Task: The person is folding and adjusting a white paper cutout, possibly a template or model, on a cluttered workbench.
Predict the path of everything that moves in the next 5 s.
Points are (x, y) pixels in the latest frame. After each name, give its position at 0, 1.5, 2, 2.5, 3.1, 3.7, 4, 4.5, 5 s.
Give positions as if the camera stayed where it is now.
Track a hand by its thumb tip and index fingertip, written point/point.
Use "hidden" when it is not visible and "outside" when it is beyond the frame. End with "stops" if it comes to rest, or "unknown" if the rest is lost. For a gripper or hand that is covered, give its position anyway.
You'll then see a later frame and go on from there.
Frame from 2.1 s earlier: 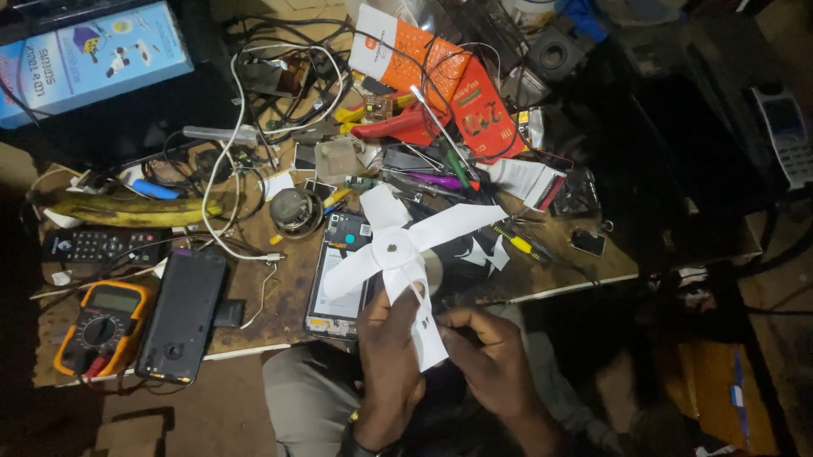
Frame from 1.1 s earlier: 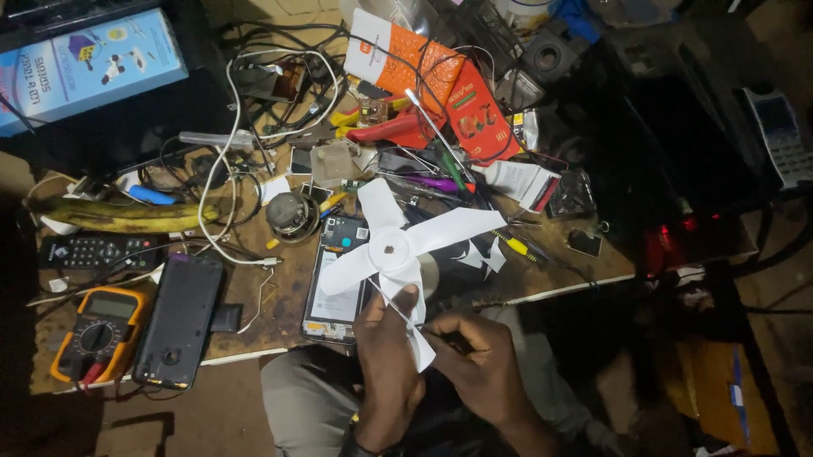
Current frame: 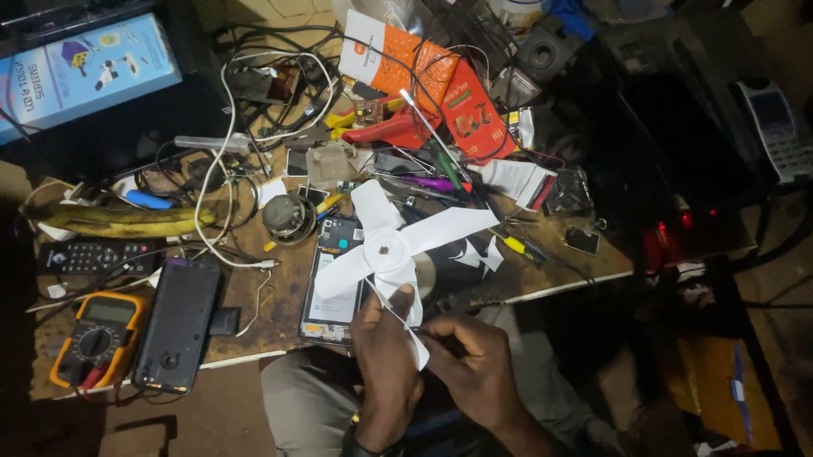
white four-blade paper fan cutout: (385, 251) (380, 255) (380, 258) (378, 259) (375, 259) stops
white paper offcut with blue printed back: (413, 340) (428, 344) (413, 338) (424, 342) (404, 336) (399, 343) (397, 345) (398, 344) (430, 338)
left hand: (410, 288)/(412, 266) (409, 296)/(414, 281) (408, 297)/(418, 282) (407, 296)/(421, 303) (407, 293)/(414, 273) (404, 295)/(411, 275) (409, 314)/(408, 295) (401, 296)/(413, 290) (404, 291)/(415, 289)
right hand: (418, 339)/(423, 345) (435, 336)/(433, 334) (431, 343)/(429, 345) (436, 336)/(432, 332) (433, 336)/(428, 333) (429, 335)/(434, 348) (429, 334)/(428, 343) (424, 334)/(426, 342) (458, 328)/(445, 314)

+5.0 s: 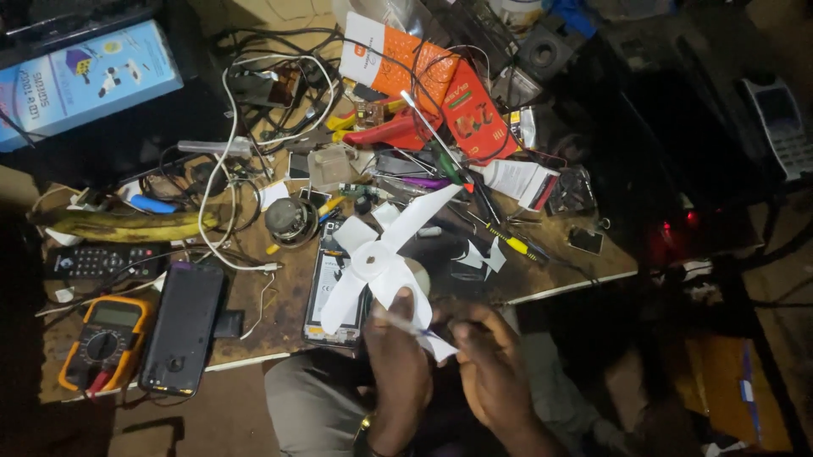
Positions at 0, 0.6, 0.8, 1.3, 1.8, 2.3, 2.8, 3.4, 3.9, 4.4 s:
white four-blade paper fan cutout: (371, 260) (371, 257) (374, 256) (372, 258) (373, 262) (369, 265) (385, 253) (387, 264) (395, 250) (420, 265)
white paper offcut with blue printed back: (429, 340) (436, 371) (419, 361) (431, 304) stops
left hand: (406, 293)/(417, 290) (409, 288)/(419, 284) (409, 290)/(419, 283) (403, 293)/(411, 286) (370, 328)/(362, 318) (313, 334)/(305, 324) (431, 388)/(438, 386) (394, 346)/(409, 334) (365, 332)/(370, 316) (419, 263)/(444, 238)
right hand: (459, 329)/(447, 315) (461, 387)/(449, 378) (447, 381)/(438, 379) (481, 315)/(479, 312) (473, 292)/(468, 283) (495, 326)/(484, 323) (510, 271)/(498, 266) (442, 388)/(423, 373) (490, 329)/(478, 318) (503, 282)/(501, 281)

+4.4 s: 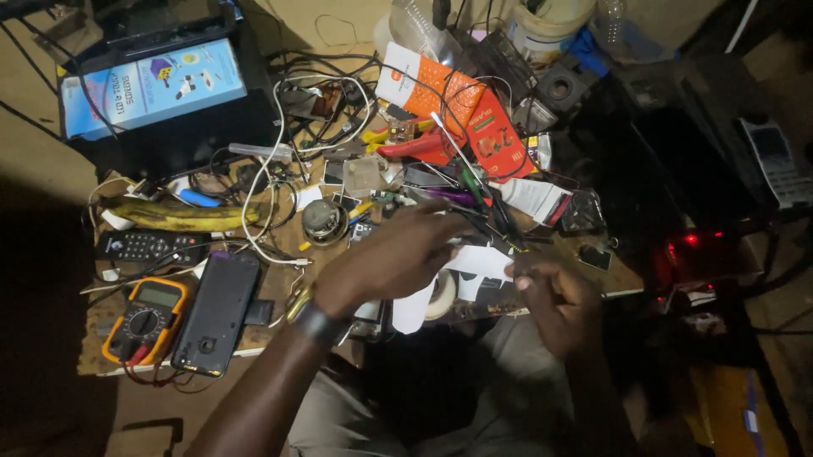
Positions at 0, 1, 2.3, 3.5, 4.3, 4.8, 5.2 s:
white four-blade paper fan cutout: (447, 263) (428, 271) (422, 278) (419, 285) (418, 280) (465, 263) (405, 271)
small metal razor blade: hidden (493, 234) hidden hidden hidden (516, 251) (511, 323)
left hand: (450, 257)/(473, 238) (467, 231)/(465, 217) (464, 222)/(463, 229) (459, 222)/(466, 228) (453, 222)/(455, 220) (466, 240)/(473, 221) (456, 343)/(462, 355)
right hand: (522, 285)/(519, 284) (498, 232)/(506, 232) (485, 225)/(486, 227) (482, 225)/(479, 221) (478, 232)/(480, 228) (510, 261)/(512, 261) (504, 338)/(497, 319)

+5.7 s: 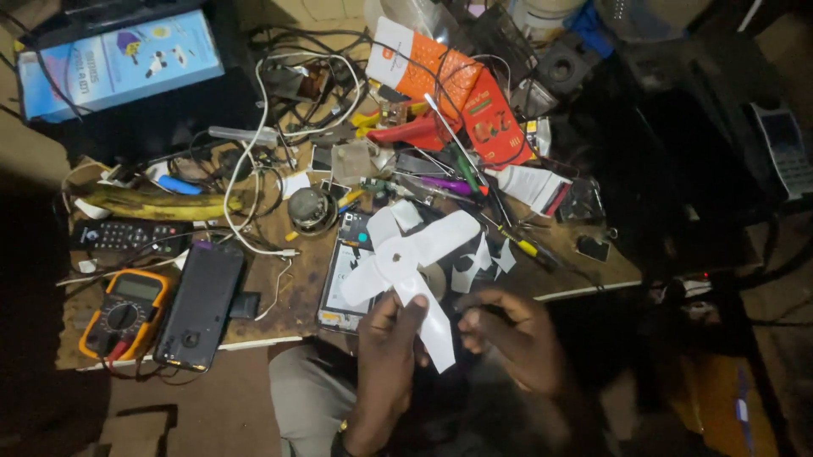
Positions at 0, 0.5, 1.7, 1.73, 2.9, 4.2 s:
small metal razor blade: (464, 305) (442, 304) (434, 318) (435, 319) hidden (440, 318)
left hand: (422, 296)/(424, 318) (432, 297)/(439, 299) (428, 296)/(433, 305) (429, 296)/(433, 306) (429, 296)/(434, 293) (426, 296)/(429, 284)
right hand: (470, 316)/(461, 307) (443, 313)/(439, 318) (436, 328)/(433, 335) (437, 329)/(434, 336) (458, 331)/(448, 334) (447, 320)/(445, 324)

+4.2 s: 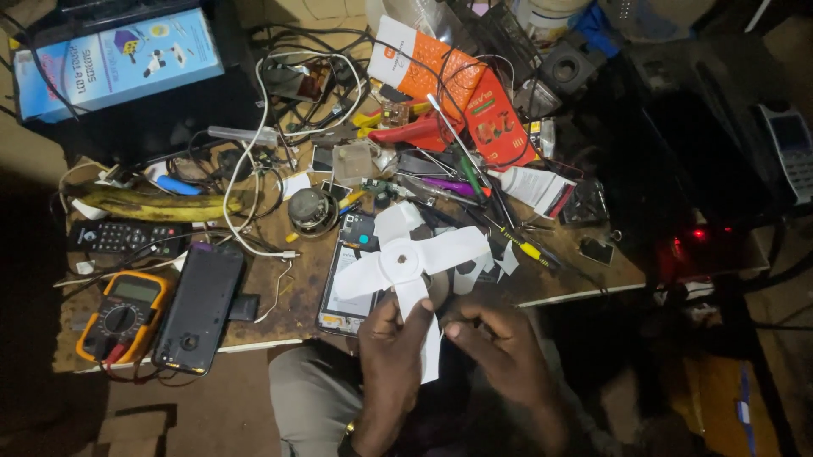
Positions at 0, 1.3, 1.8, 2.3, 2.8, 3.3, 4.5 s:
small metal razor blade: (443, 324) (441, 323) (440, 327) (438, 330) (434, 334) (437, 330) (429, 332)
left hand: (429, 301)/(432, 288) (428, 300)/(435, 299) (431, 294)/(439, 297) (430, 298)/(436, 309) (430, 297)/(433, 304) (432, 295)/(434, 297) (425, 288)/(431, 281)
right hand: (450, 326)/(448, 330) (446, 330)/(443, 336) (449, 329)/(448, 337) (441, 337)/(440, 343) (434, 342)/(433, 347) (436, 339)/(439, 348) (427, 344)/(432, 349)

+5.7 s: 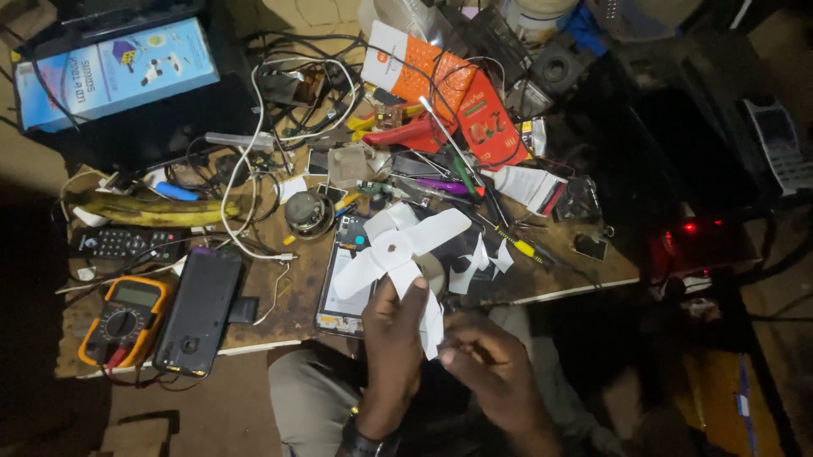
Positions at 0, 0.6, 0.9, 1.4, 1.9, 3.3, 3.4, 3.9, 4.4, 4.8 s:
white four-blade paper fan cutout: (391, 249) (386, 255) (393, 244) (457, 261) (417, 281) (430, 287) (429, 287) (430, 291) (429, 292) (434, 303)
small metal razor blade: hidden hidden hidden hidden (468, 235) hidden hidden (457, 222) hidden hidden
left hand: (422, 280)/(427, 270) (418, 285)/(431, 284) (417, 303)/(425, 300) (453, 262)/(456, 248) (445, 218)/(443, 213) (445, 215)/(442, 216) (445, 217)/(442, 216) (444, 221)/(444, 215) (442, 220)/(442, 215) (449, 231)/(447, 234)
right hand: (447, 350)/(445, 352) (461, 331)/(462, 338) (474, 309)/(474, 307) (494, 252)/(502, 243) (470, 235)/(478, 238) (463, 218)/(464, 224) (460, 218)/(462, 220) (459, 221)/(457, 221) (458, 224)/(459, 215) (455, 224)/(462, 209)

